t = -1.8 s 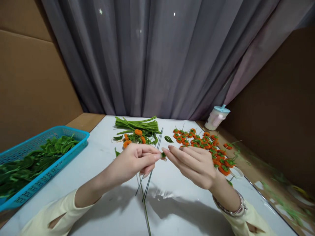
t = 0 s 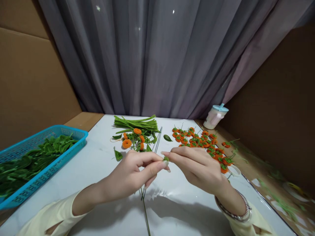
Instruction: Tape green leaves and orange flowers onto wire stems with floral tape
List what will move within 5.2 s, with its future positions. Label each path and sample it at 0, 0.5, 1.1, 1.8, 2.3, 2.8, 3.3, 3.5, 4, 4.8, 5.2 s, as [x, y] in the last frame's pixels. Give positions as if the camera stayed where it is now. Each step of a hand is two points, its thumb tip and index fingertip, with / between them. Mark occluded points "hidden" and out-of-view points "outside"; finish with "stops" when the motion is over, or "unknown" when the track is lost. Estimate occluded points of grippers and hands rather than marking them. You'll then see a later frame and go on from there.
short green pipe-cleaner piece: [166, 159] [165, 166] [164, 169] [163, 168] [166, 172] [167, 166] [164, 168] [164, 166] [162, 161] [161, 161] [164, 163]
left hand: [164, 163]/[165, 176] [163, 170]/[159, 181] [162, 172]/[158, 184] [160, 171]/[155, 185] [161, 173]/[156, 183] [166, 163]/[160, 177] [166, 172]/[160, 183] [165, 169]/[159, 183] [161, 164]/[151, 177] [156, 168]/[151, 179] [162, 169]/[157, 182]
right hand: [177, 158]/[164, 157] [176, 163]/[165, 163] [175, 166]/[164, 166] [169, 167]/[160, 167] [168, 170]/[165, 178] [175, 162]/[167, 166] [173, 164]/[168, 169] [172, 164]/[168, 169] [171, 158]/[167, 167] [162, 160]/[167, 165] [163, 159]/[168, 164]

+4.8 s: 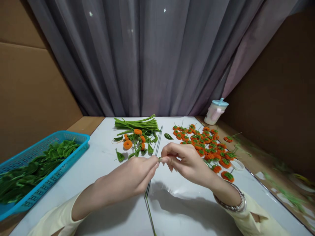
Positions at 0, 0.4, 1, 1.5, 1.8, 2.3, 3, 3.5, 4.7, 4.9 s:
short green pipe-cleaner piece: [160, 159] [163, 161] [161, 160] [161, 163] [160, 158] [159, 162] [164, 164] stops
left hand: [156, 166]/[151, 177] [161, 167]/[157, 179] [160, 160]/[153, 174] [160, 163]/[154, 179] [158, 158]/[157, 173] [158, 163]/[150, 179] [160, 165]/[152, 183] [161, 168]/[155, 181] [160, 162]/[160, 172] [161, 161]/[160, 169]
right hand: [160, 158]/[165, 163] [161, 156]/[166, 161] [172, 163]/[161, 160] [172, 159]/[162, 167] [162, 159]/[159, 155] [164, 163]/[164, 169] [162, 171]/[169, 170] [162, 167]/[170, 173] [163, 168]/[168, 169] [163, 170]/[168, 170]

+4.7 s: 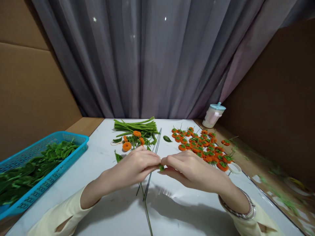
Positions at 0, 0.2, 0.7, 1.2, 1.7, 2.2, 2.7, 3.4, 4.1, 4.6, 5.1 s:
short green pipe-cleaner piece: [161, 167] [163, 167] [165, 165] [165, 179] [161, 161] [163, 158] [164, 159] stops
orange flower branch with leaves: [135, 143] [135, 143] [135, 143] [135, 143] [134, 144] [132, 139] [134, 152] [138, 154] [122, 155] [123, 154] [125, 153]
long looped green pipe cleaner: hidden hidden hidden hidden hidden hidden [165, 151] [158, 172] stops
light green pipe-cleaner leaf: hidden hidden hidden hidden hidden hidden [176, 164] hidden hidden hidden [166, 167]
left hand: [159, 164]/[159, 174] [160, 164]/[159, 171] [159, 167]/[162, 171] [160, 173]/[157, 173] [135, 134]/[131, 138] [136, 134]/[137, 131] [137, 145]/[140, 133] [140, 148]/[143, 132] [128, 147]/[130, 133] [128, 147]/[131, 134] [128, 149]/[132, 134]
right hand: [162, 170]/[166, 171] [162, 172]/[167, 172] [166, 169]/[171, 172] [171, 178]/[176, 182] [166, 158]/[169, 163] [168, 155]/[170, 160] [172, 138]/[169, 128] [162, 139]/[158, 123] [133, 216]/[139, 208] [161, 169]/[159, 173] [155, 130]/[153, 122]

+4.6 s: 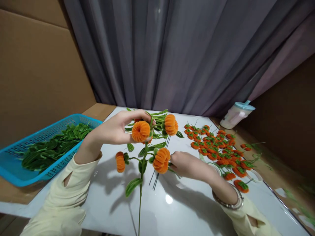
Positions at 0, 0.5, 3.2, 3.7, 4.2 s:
orange flower branch with leaves: [146, 146] [148, 147] [129, 130] stops
left hand: [147, 139]/[151, 124] [147, 140]/[153, 125] [135, 120]/[132, 116] [148, 139]/[151, 133] [154, 201]/[151, 203]
right hand: [173, 164]/[170, 168] [181, 124]/[177, 114] unknown

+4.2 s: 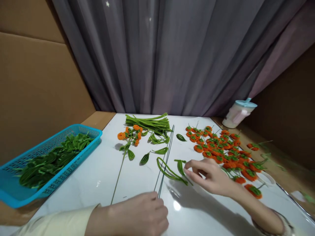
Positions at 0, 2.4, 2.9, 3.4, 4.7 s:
long looped green pipe cleaner: [171, 172] [186, 142] outside hidden [275, 156]
thin green wire stem: [167, 159] [167, 159] [167, 159] [167, 159] [173, 162]
right hand: [188, 171]/[189, 175] [189, 152]/[196, 163] outside [256, 152]/[244, 152] [177, 133]/[179, 130]

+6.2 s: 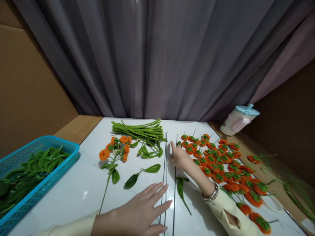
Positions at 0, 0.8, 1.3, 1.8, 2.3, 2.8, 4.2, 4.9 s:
short green pipe-cleaner piece: [183, 179] hidden hidden hidden hidden hidden [186, 191] [181, 156]
thin green wire stem: [175, 182] [187, 180] [187, 179] [181, 182] [156, 186] [157, 186] [149, 202] [149, 202]
thin green wire stem: [164, 174] [164, 174] [164, 174] [162, 162] [156, 165] [170, 145] stops
thin green wire stem: [166, 174] [166, 174] [166, 174] [163, 161] [161, 169] [174, 144] stops
left hand: [163, 233]/[172, 203] [163, 232]/[170, 202] [163, 230]/[170, 198] [166, 223]/[166, 190] [165, 203]/[158, 217] [164, 199]/[153, 212] [166, 190]/[168, 185] [173, 165]/[174, 165]
right hand: [174, 157]/[170, 145] [176, 156]/[173, 152] [177, 157]/[174, 149] [174, 159]/[169, 147] [166, 168]/[169, 166] [204, 183]/[202, 185] [177, 190]/[172, 191] [198, 169]/[198, 173]

